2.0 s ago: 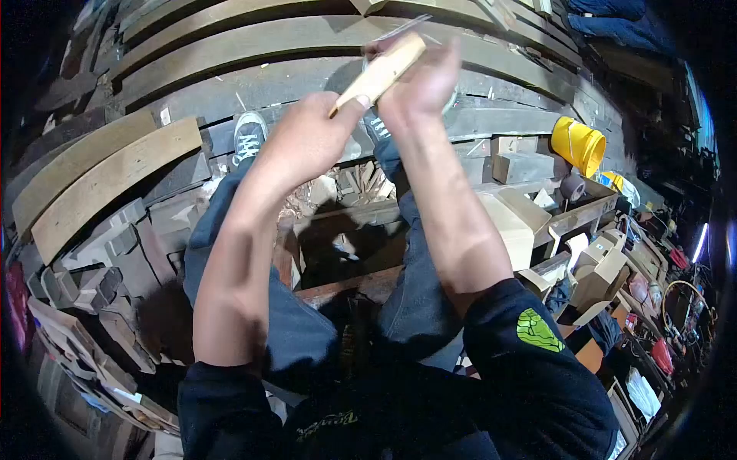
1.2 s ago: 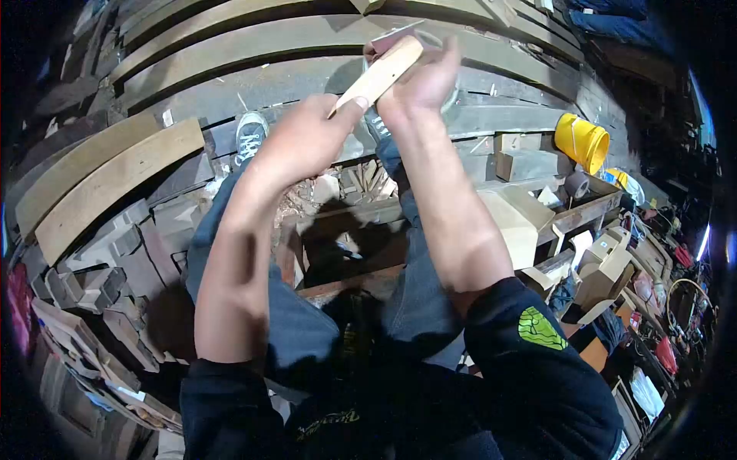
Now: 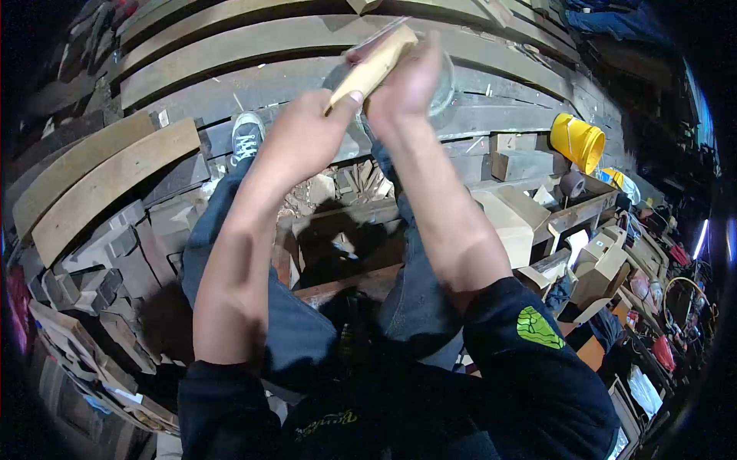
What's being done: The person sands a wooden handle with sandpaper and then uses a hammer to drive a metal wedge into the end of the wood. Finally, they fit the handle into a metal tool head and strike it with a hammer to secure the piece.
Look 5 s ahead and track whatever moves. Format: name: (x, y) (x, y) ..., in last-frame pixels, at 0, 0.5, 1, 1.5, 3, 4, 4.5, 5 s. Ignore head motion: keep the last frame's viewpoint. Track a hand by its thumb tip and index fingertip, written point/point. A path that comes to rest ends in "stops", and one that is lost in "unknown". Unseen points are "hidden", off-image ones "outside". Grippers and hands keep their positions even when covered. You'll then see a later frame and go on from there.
light wooden handle: (371, 70) (370, 75) (360, 61) (370, 63) (356, 55) (372, 80) (344, 51) (374, 71)
maroon sandpaper sheet: (373, 45) (374, 50) (343, 60) (372, 45) (340, 53) (392, 43) (329, 48) (393, 38)
left hand: (351, 96)/(333, 124) (352, 95)/(333, 123) (351, 92)/(332, 119) (357, 90)/(337, 116) (352, 84)/(335, 112) (356, 104)/(333, 131) (342, 74)/(328, 101) (368, 95)/(347, 127)
right hand: (435, 39)/(385, 29) (428, 40)/(382, 34) (407, 38)/(359, 36) (423, 30)/(378, 33) (397, 27)/(356, 32) (434, 35)/(396, 26) (388, 19)/(345, 23) (447, 22)/(394, 19)

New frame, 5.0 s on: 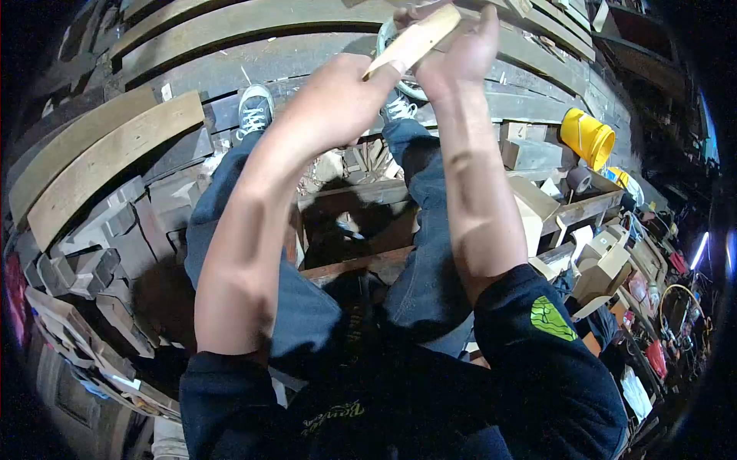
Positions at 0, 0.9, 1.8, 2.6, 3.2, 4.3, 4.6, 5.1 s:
light wooden handle: (410, 44) (411, 50) (411, 45) (414, 22) (419, 28) outside outside outside
maroon sandpaper sheet: (428, 14) (440, 12) (427, 14) outside (453, 18) (420, 16) (436, 12) (448, 16)
left hand: (403, 67)/(375, 99) (398, 71)/(372, 100) (392, 82)/(360, 89) (416, 53)/(388, 30) (391, 32)/(429, 70) (367, 27)/(341, 21) (373, 25)/(353, 19) (364, 23)/outside
right hand: (485, 5)/outside (487, 15)/(449, 1) (483, 8)/(430, 3) outside (496, 27)/(458, 6) (440, 6)/outside outside outside

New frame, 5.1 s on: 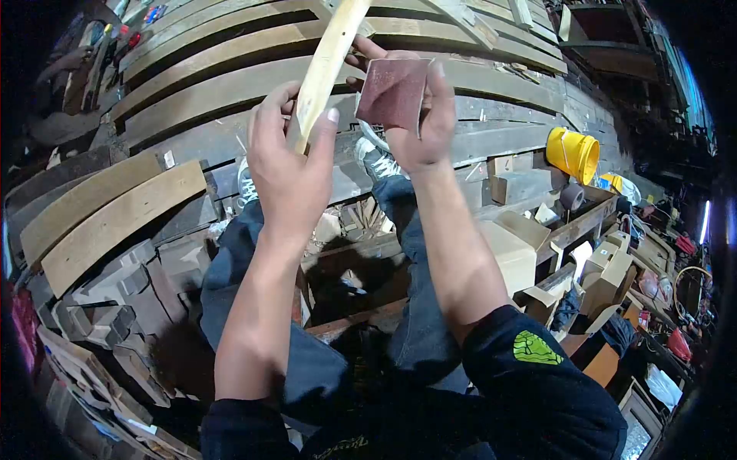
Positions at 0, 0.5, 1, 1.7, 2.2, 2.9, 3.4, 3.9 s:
light wooden handle: (325, 69) (338, 69) (388, 98) (301, 85) (304, 85) stops
maroon sandpaper sheet: (394, 93) (409, 72) (421, 77) (388, 74) (383, 77) (381, 75) stops
left hand: (326, 113)/(300, 89) (343, 119)/(318, 91) (375, 143)/(365, 136) (296, 108)/(320, 110) (298, 108)/(322, 111) stops
right hand: (444, 62)/(385, 60) (468, 65)/(407, 39) (480, 70)/(414, 36) (411, 70)/(394, 61) (419, 68)/(391, 62) (398, 69)/(385, 62) (414, 64)/(393, 58) (425, 64)/(393, 57)

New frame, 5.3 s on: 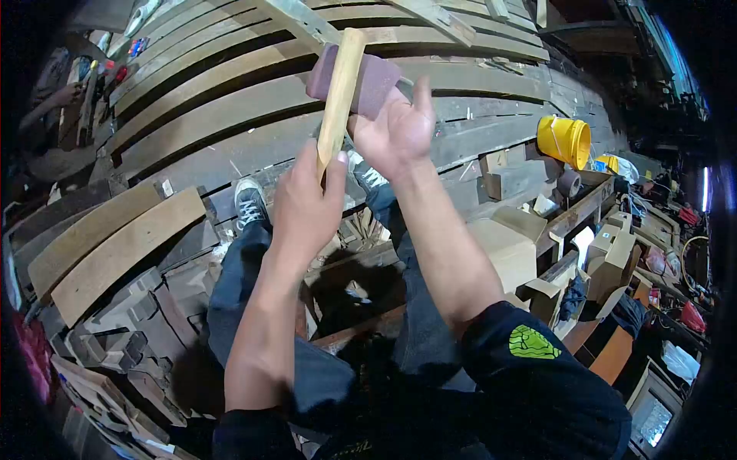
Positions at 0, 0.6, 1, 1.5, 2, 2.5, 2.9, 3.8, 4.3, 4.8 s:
light wooden handle: (339, 101) (365, 116) (345, 92) (339, 112) (359, 126) (329, 105) (350, 124) (375, 138) (369, 134) (359, 135)
maroon sandpaper sheet: (360, 80) (376, 78) (366, 83) (344, 103) (367, 101) (319, 87) (354, 100) (396, 107) (389, 106) (381, 104)
left hand: (341, 155)/(324, 163) (357, 164)/(340, 168) (346, 154)/(328, 157) (333, 160)/(312, 169) (346, 179)/(326, 185) (336, 146)/(338, 173) (356, 162)/(346, 179) (371, 174)/(366, 193) (361, 172)/(337, 153) (354, 177)/(333, 181)
right hand: (426, 74)/(360, 53) (433, 67)/(392, 56) (423, 64)/(371, 57) (385, 68)/(351, 68) (415, 72)/(368, 78) (369, 78)/(341, 88) (358, 84)/(342, 85) (391, 72)/(386, 76) (375, 79)/(376, 89) (366, 79)/(369, 90)

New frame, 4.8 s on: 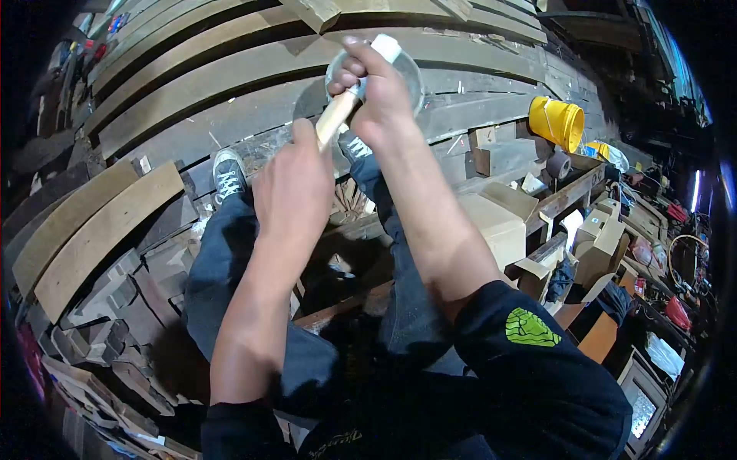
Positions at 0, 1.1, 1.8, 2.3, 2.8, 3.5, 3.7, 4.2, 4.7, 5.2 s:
light wooden handle: (348, 98) (366, 96) (364, 100) (361, 105) (389, 114) (386, 117) (352, 105) (380, 119) (352, 100) (355, 104)
maroon sandpaper sheet: (373, 64) (397, 56) (391, 59) (381, 61) (426, 59) (422, 61) (372, 66) (419, 64) (380, 62) (397, 71)
left hand: (340, 143)/(317, 148) (374, 153)/(354, 166) (354, 151)/(335, 155) (366, 153)/(346, 158) (359, 150)/(335, 154) (385, 157)/(381, 182) (339, 149)/(317, 154) (375, 155)/(363, 171) (350, 152)/(328, 162) (338, 147)/(327, 140)
right hand: (358, 37)/(360, 50) (383, 31)/(383, 40) (377, 33)/(376, 42) (359, 39)/(364, 48) (430, 37)/(430, 41) (442, 46)/(432, 36) (355, 42)/(365, 57) (416, 37)/(411, 42) (366, 42)/(365, 49) (407, 33)/(402, 37)

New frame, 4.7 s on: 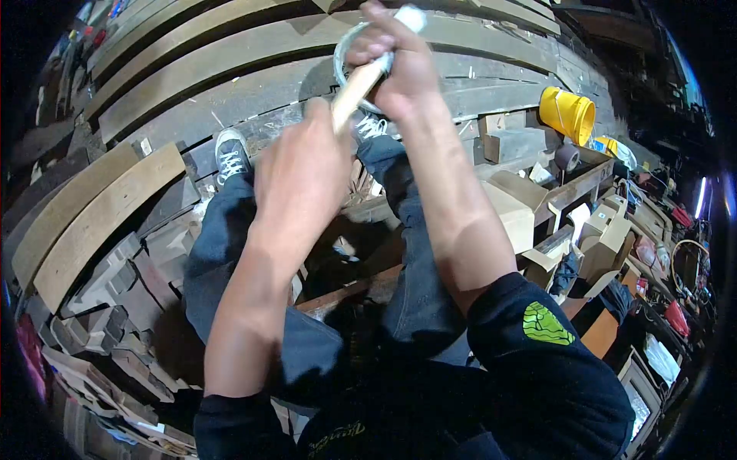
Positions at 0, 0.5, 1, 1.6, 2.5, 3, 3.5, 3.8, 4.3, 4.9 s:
light wooden handle: (366, 75) (369, 80) (270, 51) (200, 94) (292, 89) (328, 88) (355, 74) (374, 93) (353, 77) (367, 89)
maroon sandpaper sheet: (397, 37) (413, 48) (414, 39) (345, 44) (319, 41) (355, 11) (381, 24) (407, 9) (378, 31) (401, 23)
left hand: (363, 130)/(338, 140) (350, 124)/(338, 117) (218, 77)/(226, 60) (158, 81)/(184, 67) (292, 127)/(271, 127) (324, 85)/(350, 123) (354, 108)/(332, 126) (359, 96)/(348, 123) (361, 99)/(347, 125) (352, 90)/(370, 136)
right hand: (382, 16)/(381, 22) (425, 10)/(420, 14) (440, 7)/(420, 5) outside (333, 0)/(302, 2) outside/(348, 2) (363, 10)/(360, 22) (384, 3)/(366, 3) (357, 11)/(351, 16) (408, 2)/outside

